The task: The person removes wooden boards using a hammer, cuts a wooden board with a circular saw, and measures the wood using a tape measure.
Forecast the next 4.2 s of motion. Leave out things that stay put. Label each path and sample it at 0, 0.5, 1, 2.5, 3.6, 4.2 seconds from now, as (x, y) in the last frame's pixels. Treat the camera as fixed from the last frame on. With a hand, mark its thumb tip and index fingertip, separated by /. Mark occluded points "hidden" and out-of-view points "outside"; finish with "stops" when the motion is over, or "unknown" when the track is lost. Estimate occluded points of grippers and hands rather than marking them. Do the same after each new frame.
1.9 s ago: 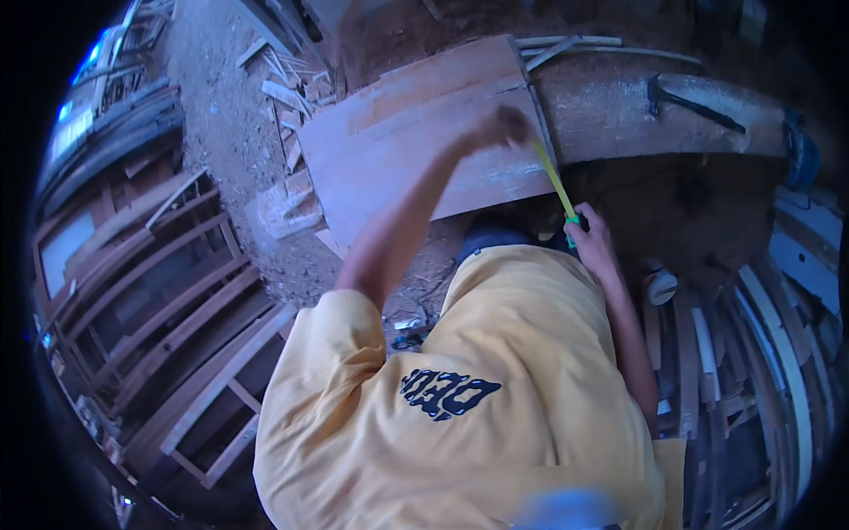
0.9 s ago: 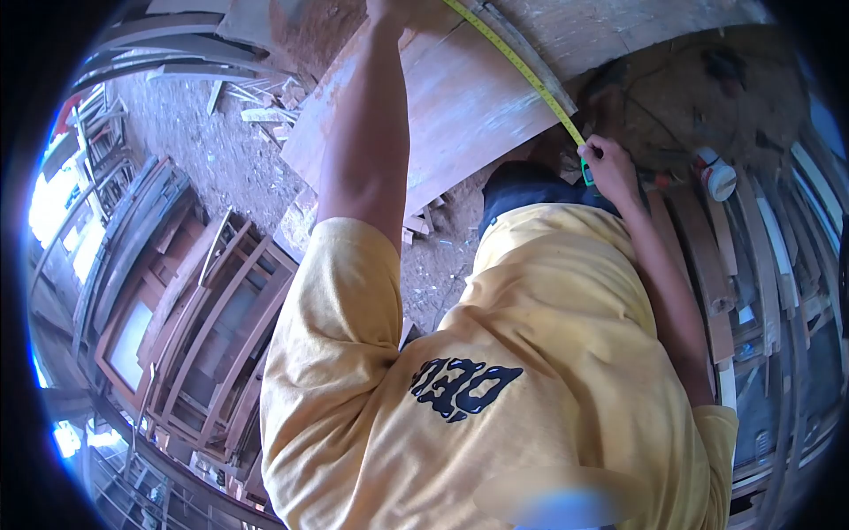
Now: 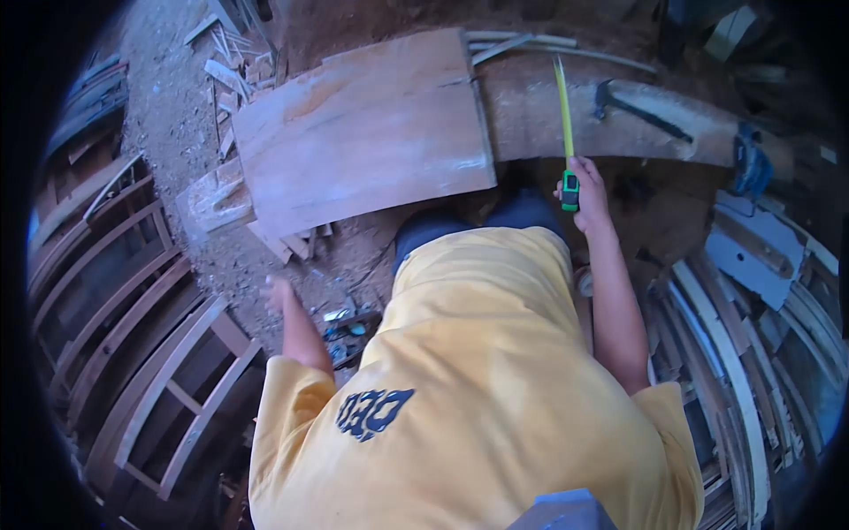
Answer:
wide wooden panel: (365, 132) (365, 132) (353, 129) (293, 185) (358, 258) (322, 191)
green tape measure: (569, 191) (689, 143) (707, 147) hidden hidden hidden
left hand: (271, 274)/(261, 289) (394, 248)/(386, 251) (433, 184)/(436, 186) (393, 273)/(394, 250) (448, 277)/(464, 259) (452, 217)/(462, 175)
right hand: (569, 158)/(560, 160) (695, 128)/(699, 129) (600, 77)/(599, 58) (326, 217)/(350, 180) (382, 320)/(383, 288) (505, 329)/(508, 300)

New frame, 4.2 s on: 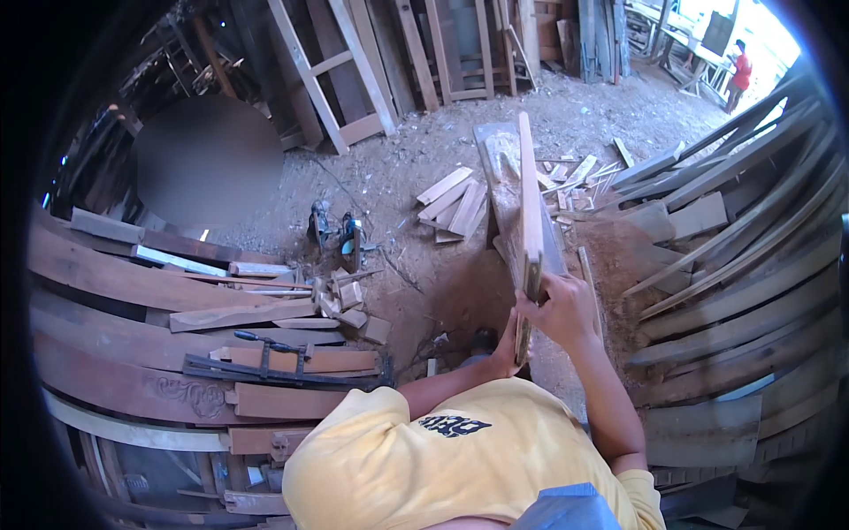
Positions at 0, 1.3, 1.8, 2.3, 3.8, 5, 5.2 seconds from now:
wide wooden panel: (529, 232) (549, 203) (539, 207) (532, 214) (549, 207) stops
left hand: (508, 311)/(532, 320) (532, 272)/(548, 298) (522, 276)/(542, 300) (518, 268)/(539, 295) (530, 265)/(544, 294) (537, 277)/(553, 304) (535, 277)/(554, 302)
right hand: (520, 298)/(538, 298) (561, 202)/(569, 206) (543, 206)/(553, 211) (532, 191)/(546, 199) (562, 185)/(565, 180) (571, 204)/(572, 208) (567, 206)/(568, 209)

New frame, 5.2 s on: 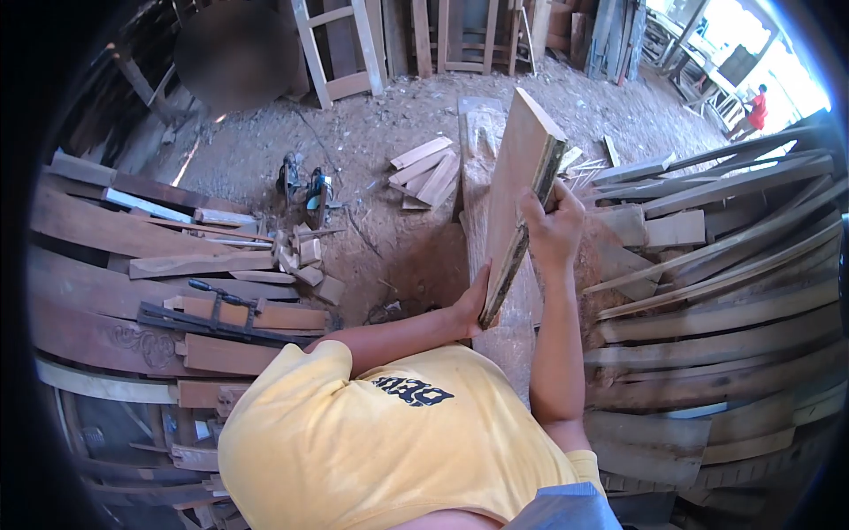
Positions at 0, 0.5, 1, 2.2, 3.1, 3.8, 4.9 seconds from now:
wide wooden panel: (520, 192) (507, 205) (496, 205) (521, 255) (486, 291) (491, 273) (484, 281)
green tape measure: hidden hidden hidden (499, 511) (499, 511) (506, 517) (478, 352)
left hand: (486, 259)/(502, 289) (478, 255)/(496, 282) (475, 252)/(492, 281) (541, 255)/(526, 215) (520, 344)/(531, 310) (406, 276)/(396, 269) (418, 278)/(417, 277)
right hand: (525, 190)/(528, 194) (509, 178)/(518, 186) (506, 168)/(517, 180) (496, 350)/(515, 344) (447, 388)/(434, 396) (506, 507)/(511, 520) (468, 353)/(477, 350)

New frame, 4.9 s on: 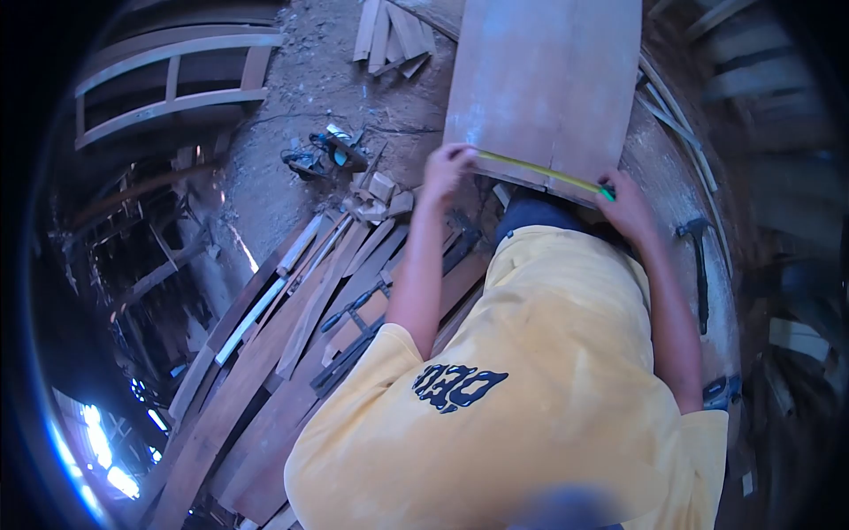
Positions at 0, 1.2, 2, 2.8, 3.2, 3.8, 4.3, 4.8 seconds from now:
wide wooden panel: (544, 82) (544, 82) (544, 82) (553, 78) (549, 104) (539, 99) (533, 65) (525, 69)
green tape measure: (606, 191) (642, 210) (640, 210) (726, 312) (721, 324) (713, 341) stops
black claw hammer: (699, 269) (699, 269) (699, 269) (699, 269) (699, 269) (704, 288) stops
left hand: (474, 151)/(473, 147) (442, 147)/(440, 146) (440, 148)/(438, 145) (469, 112)/(471, 126) (524, 181)/(533, 181) (519, 175)/(527, 176) (505, 62)/(472, 30) (561, 30)/(545, 2)
right hand: (595, 193)/(602, 179) (639, 210)/(640, 206) (638, 211)/(640, 206) (724, 299)/(736, 302) (726, 310)/(735, 314) (708, 270)/(718, 263) (714, 165)/(724, 159) (651, 109)/(650, 106)

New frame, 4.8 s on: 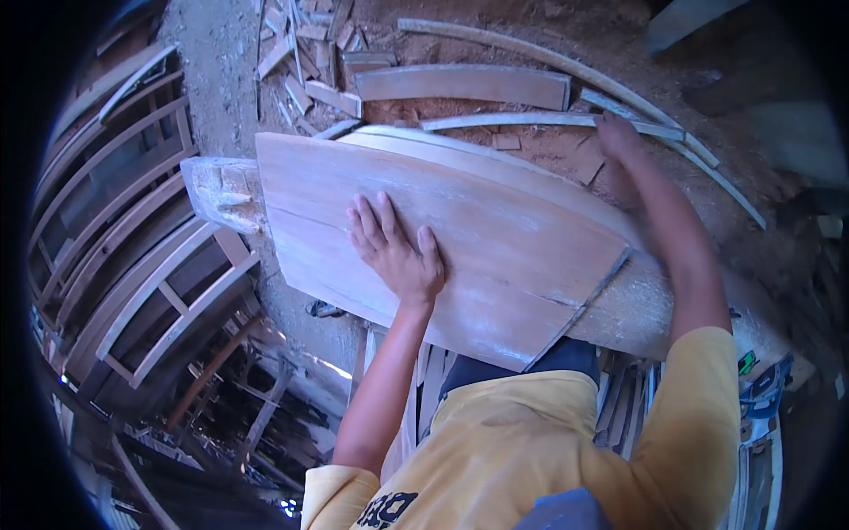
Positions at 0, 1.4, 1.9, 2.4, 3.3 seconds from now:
wide wooden panel: (431, 245) (431, 245) (431, 245) (433, 213) (532, 210)
narrow wooden plank: (462, 83) (543, 109) (683, 257) (621, 278) (553, 340)
left hand: (425, 226)/(380, 195) (424, 228)/(380, 199) (424, 227)/(385, 200) (427, 114)/(397, 103) (588, 131)/(541, 100)
right hand: (604, 128)/(601, 120) (605, 108)/(634, 115) (683, 364)/(688, 363) (579, 382)/(581, 379) (568, 374)/(570, 361)

